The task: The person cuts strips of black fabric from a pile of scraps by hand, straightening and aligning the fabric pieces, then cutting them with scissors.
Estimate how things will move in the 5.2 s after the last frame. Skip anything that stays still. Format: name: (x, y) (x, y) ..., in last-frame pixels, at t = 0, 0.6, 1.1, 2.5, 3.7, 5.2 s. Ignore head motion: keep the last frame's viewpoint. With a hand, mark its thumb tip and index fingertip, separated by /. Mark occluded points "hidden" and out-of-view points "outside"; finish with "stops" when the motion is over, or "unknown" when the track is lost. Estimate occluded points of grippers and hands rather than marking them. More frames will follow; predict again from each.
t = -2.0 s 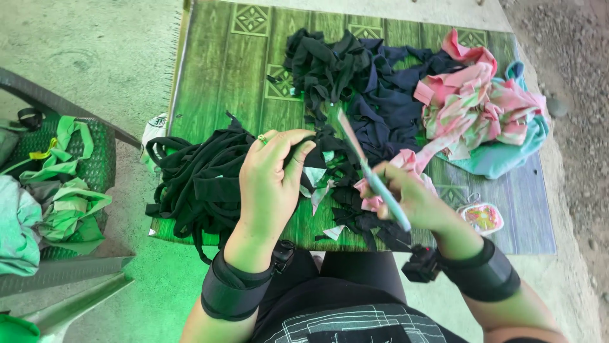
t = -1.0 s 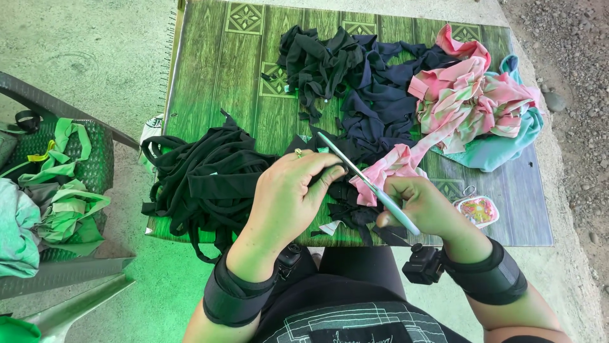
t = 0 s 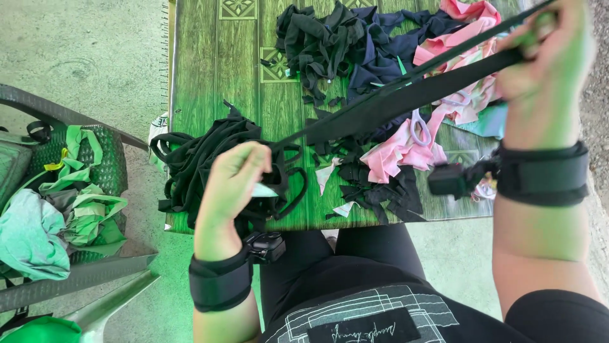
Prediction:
long black fabric strip: (390, 103) (316, 130) (318, 125) (290, 110) (287, 142) (235, 129)
left hand: (264, 153)/(271, 164) (327, 161)/(315, 130) outside/(72, 215) (169, 129)/(180, 148) (274, 118)/(282, 115) (206, 125)/(219, 113)
right hand: outside/(557, 30) (312, 142)/(305, 119) (545, 18)/(548, 13) (378, 88)/(380, 99) (325, 58)/(326, 56) unknown

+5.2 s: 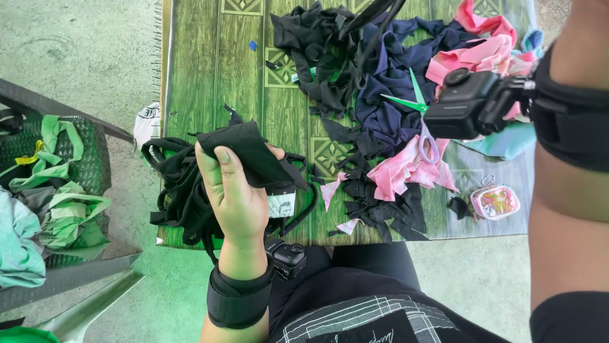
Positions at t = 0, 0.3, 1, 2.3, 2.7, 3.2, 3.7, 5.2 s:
scissors with lavender handles: (422, 109) (422, 109) (446, 103) (415, 99) (419, 91) (381, 191) (382, 217) (384, 208)
long black fabric strip: (252, 154) (260, 147) (287, 153) (352, 158) (340, 171) (314, 154) (334, 161) (336, 156)
left hand: (220, 150)/(234, 136) (231, 145)/(240, 129) (283, 150)/(275, 122) (353, 192)/(336, 164) (328, 159)/(344, 149) (296, 146)/(321, 129) (322, 157)/(347, 141) (343, 168)/(311, 99)

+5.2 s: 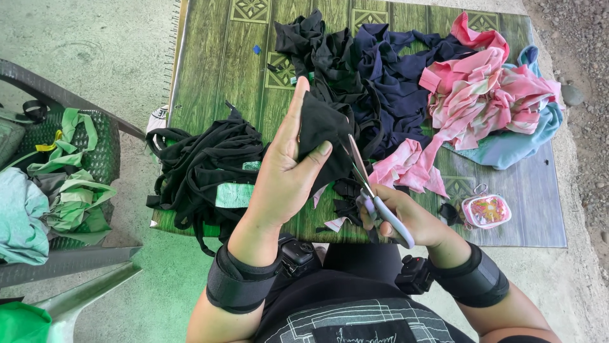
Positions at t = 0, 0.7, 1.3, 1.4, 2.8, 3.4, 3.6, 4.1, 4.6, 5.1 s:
scissors with lavender handles: (371, 192) (371, 184) (423, 114) (423, 98) (413, 120) (413, 120) (405, 112) (436, 123) (394, 134) (394, 134)
long black fabric strip: (325, 135) (341, 144) (297, 158) (290, 164) (392, 115) (186, 164) (190, 154) (281, 138) (320, 148) (359, 147)
left hand: (331, 147)/(305, 81) (353, 164)/(329, 95) (284, 135)/(297, 135) (286, 135)/(282, 131) (273, 162)/(278, 155) (89, 199)/(105, 150) (152, 169)/(171, 154) (293, 133)/(270, 159) (330, 149)/(314, 149) (357, 161)/(354, 133)
right hand: (381, 231)/(364, 209) (370, 223)/(368, 209) (406, 150)/(414, 145) (413, 135)/(433, 127) unknown

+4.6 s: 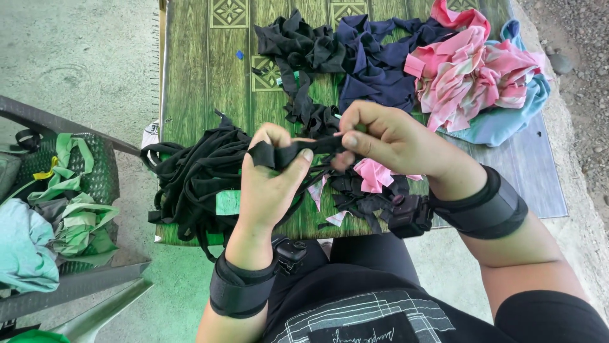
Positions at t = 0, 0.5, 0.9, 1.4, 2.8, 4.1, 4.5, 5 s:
scissors with lavender handles: (340, 117) (340, 117) (340, 117) (340, 117) (383, 139) (371, 99) (374, 168) (372, 180)
long black fabric strip: (300, 150) (340, 144) (352, 155) (352, 169) (300, 141) (331, 145) (311, 140) (329, 155)
left hand: (310, 150)/(294, 152) (338, 159)/(331, 131) (359, 165)/(352, 155) (355, 173)/(349, 171) (297, 142)/(297, 136) (329, 152)/(330, 146) (309, 140)/(319, 143) (337, 155)/(336, 149)
right hand: (346, 141)/(335, 137) (373, 126)/(368, 124) (374, 142)/(360, 142) (367, 161)/(362, 162) (401, 158)/(408, 150) (351, 148)/(360, 126) (386, 211)/(380, 178) (384, 225)/(384, 197)

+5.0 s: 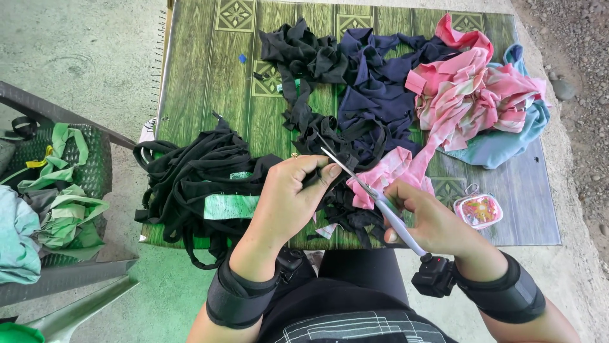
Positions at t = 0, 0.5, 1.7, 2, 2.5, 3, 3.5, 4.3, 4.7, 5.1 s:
scissors with lavender handles: (373, 194) (406, 145) (389, 135) (389, 135) (396, 132) (424, 134) (380, 129) (369, 137) (363, 181) (358, 181)
long black fabric strip: (331, 167) (323, 162) (341, 165) (341, 170) (315, 155) (314, 149) (351, 160) (325, 140) (319, 130) (316, 128)
left hand: (340, 168)/(339, 162) (328, 157)/(332, 146) (334, 163)/(332, 158) (342, 163)/(336, 160) (328, 163)/(319, 162) (322, 152)/(318, 143) (357, 170)/(342, 165) (322, 144)/(317, 140) (318, 138)/(318, 137) (316, 135)/(316, 138)
right hand: (382, 241)/(383, 212) (403, 191)/(404, 173) (366, 157)/(359, 147) (348, 175)/(342, 166) (414, 138)/(413, 126) (440, 157)/(444, 156) (362, 167)/(376, 148) (368, 185)/(371, 160) (366, 219)/(367, 191) (363, 214)/(365, 200)

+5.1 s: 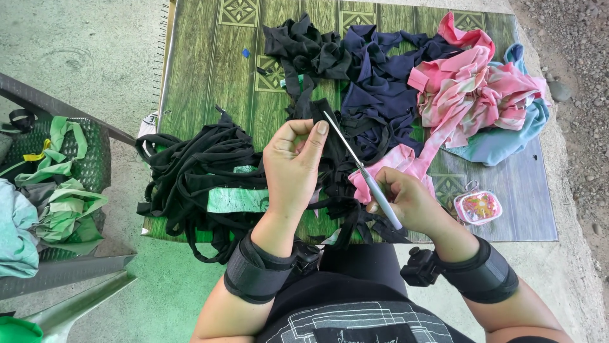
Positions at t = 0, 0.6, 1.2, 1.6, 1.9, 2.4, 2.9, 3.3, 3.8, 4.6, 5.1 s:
scissors with lavender handles: (364, 172) (365, 171) (373, 165) (418, 135) (410, 130) stops
long black fabric strip: (324, 119) (332, 128) (339, 135) (336, 141) (331, 139) (312, 134) (342, 142) (346, 146) (328, 146) (328, 148) (311, 176)
left hand: (324, 126)/(323, 130) (335, 134)/(334, 134) (344, 142)/(342, 143) (337, 142)/(336, 140) (334, 142)/(334, 138) (309, 132)/(306, 118) (337, 151)/(336, 136) (344, 158)/(342, 154) (320, 141)/(316, 133) (310, 130)/(308, 139) (297, 131)/(298, 134)
right hand: (367, 207)/(369, 193) (364, 205)/(363, 192) (376, 198)/(379, 190) (428, 154)/(431, 130) (425, 130)/(431, 125) (339, 150)/(330, 139) (351, 131)/(345, 125) (349, 138)/(350, 130) (332, 164)/(332, 144) (341, 154)/(345, 141) (336, 189)/(332, 185)

